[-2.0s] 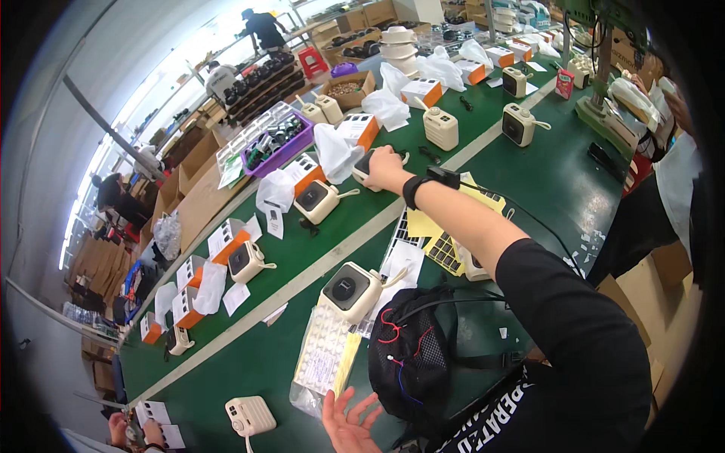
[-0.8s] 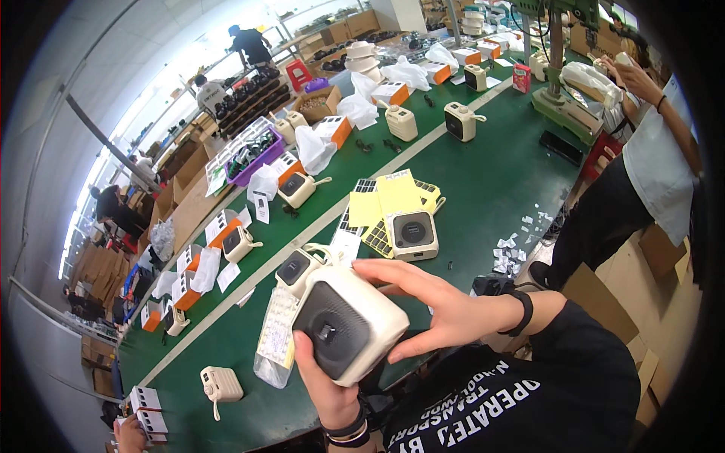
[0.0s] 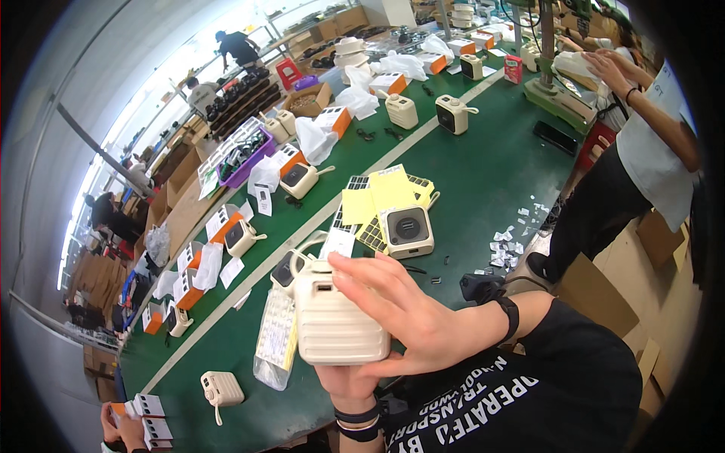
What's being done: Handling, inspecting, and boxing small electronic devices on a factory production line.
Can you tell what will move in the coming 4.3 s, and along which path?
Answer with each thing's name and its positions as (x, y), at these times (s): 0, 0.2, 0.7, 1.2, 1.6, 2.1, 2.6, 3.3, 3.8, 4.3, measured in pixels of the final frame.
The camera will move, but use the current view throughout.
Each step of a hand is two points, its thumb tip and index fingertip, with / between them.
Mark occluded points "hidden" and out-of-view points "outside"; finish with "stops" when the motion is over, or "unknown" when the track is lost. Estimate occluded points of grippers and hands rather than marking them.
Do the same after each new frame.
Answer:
cream portable speaker: (342, 315) (333, 331) (350, 333) (333, 353) (310, 366) (305, 374) (296, 381) (303, 380) (306, 385) (308, 394)
left hand: (293, 333)/(327, 289) (284, 344)/(323, 296) (301, 382)/(290, 324) (295, 397)/(298, 337) (293, 420)/(277, 358) (295, 429)/(264, 371) unknown
right hand: (365, 364)/(340, 276) (361, 379)/(345, 271) (367, 314)/(330, 299) (353, 356)/(342, 288) (341, 386)/(336, 384) (339, 398)/(334, 399) (331, 403)/(327, 405) (309, 409)/(289, 394) (301, 415)/(272, 403) (299, 430)/(264, 383)

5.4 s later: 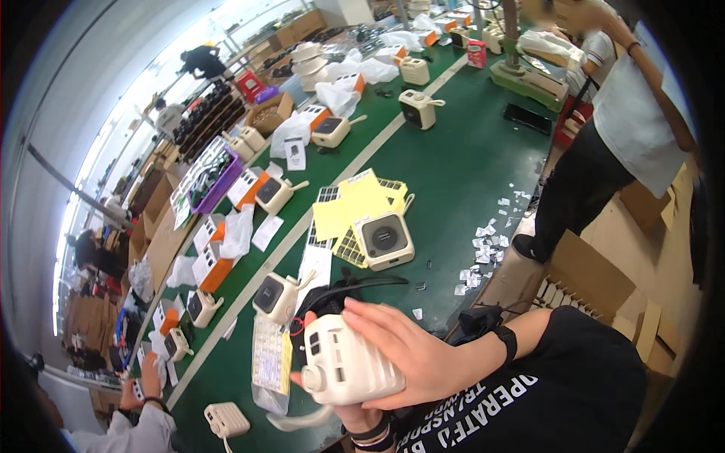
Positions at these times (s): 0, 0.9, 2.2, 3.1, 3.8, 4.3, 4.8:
cream portable speaker: (351, 359) (462, 145) (462, 145) hidden hidden hidden hidden
cream portable speaker: (273, 195) (273, 195) (268, 197) outside outside outside outside
left hand: (289, 378)/(309, 319) (230, 432)/(243, 393) (234, 413)/(243, 404) outside/(218, 428) outside/(216, 443) outside/(222, 439) outside/(222, 446)
right hand: (373, 407)/(351, 320) (369, 150)/(376, 109) (254, 232)/(267, 187) (278, 430)/(245, 440) outside/(252, 435) outside outside

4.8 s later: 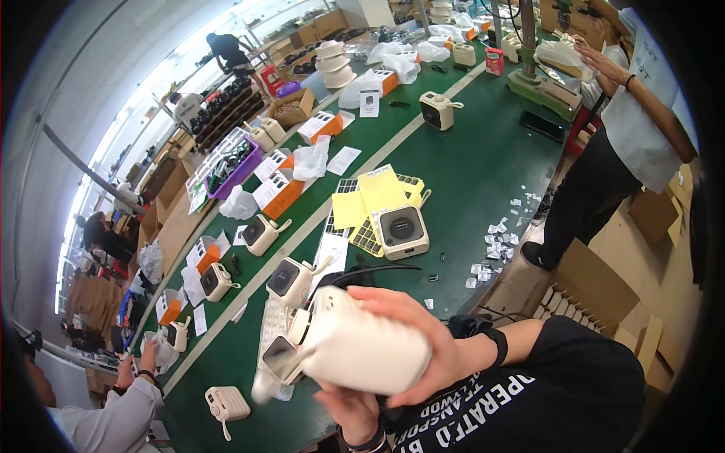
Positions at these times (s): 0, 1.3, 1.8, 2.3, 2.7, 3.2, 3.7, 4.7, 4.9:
cream portable speaker: (362, 343) (299, 373) (293, 387) (281, 397) (267, 412) (254, 394) (250, 414) (300, 174) (300, 174)
cream portable speaker: (216, 281) (216, 281) (216, 281) (216, 281) (216, 281) (216, 281) (216, 281) (234, 265) (238, 258)
left hand: (304, 399)/(305, 335) (276, 388)/(267, 353) (271, 386)/(274, 354) (264, 395)/(267, 363) (256, 415)/(251, 381) (242, 420)/(253, 374) (229, 419)/(251, 375) (237, 271)/(213, 273) (248, 269)/(218, 263)
right hand: (388, 389)/(364, 314) (343, 395)/(341, 400) (313, 395)/(295, 387) (305, 401)/(281, 392) (285, 409)/(271, 349) (295, 422)/(267, 400) (289, 425)/(267, 371) (278, 232)/(283, 196) (283, 234)/(287, 197)

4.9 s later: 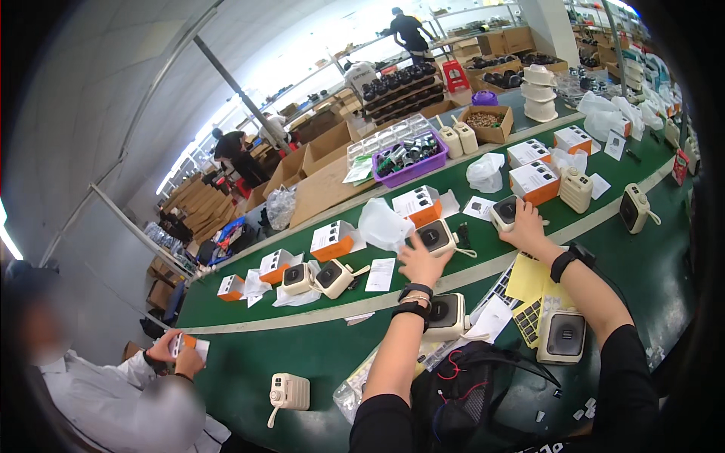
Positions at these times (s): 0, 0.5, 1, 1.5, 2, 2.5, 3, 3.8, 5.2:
cream portable speaker: (507, 213) (514, 220) (546, 227) outside outside outside outside (358, 383) (419, 249)
cream portable speaker: (435, 238) (445, 241) (370, 319) (326, 321) stops
cream portable speaker: (333, 277) (333, 277) (333, 277) (333, 277) (333, 277) (333, 277) (333, 277) (333, 277) (352, 266)
left hand: (451, 255)/(416, 233) (454, 262)/(425, 234) (372, 324)/(343, 306) outside/(403, 417) (373, 436)/(416, 416) outside/(354, 424) outside/(357, 427) (318, 441)/(322, 400) (257, 439)/(265, 422)
right hand: (503, 236)/(520, 201) (514, 241)/(532, 201) (552, 265)/(565, 203) outside outside/(498, 440) outside/(442, 433) outside (366, 382)/(394, 331) (352, 296)/(375, 261)

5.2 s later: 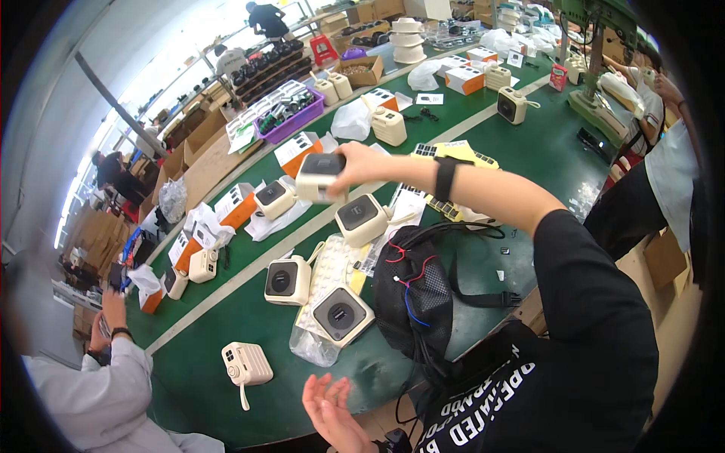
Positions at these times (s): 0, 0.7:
cream portable speaker: (321, 178) (376, 391)
left hand: (323, 399)/(311, 379) (382, 426)/(314, 384)
right hand: (334, 200)/(338, 169) (431, 398)/(391, 380)

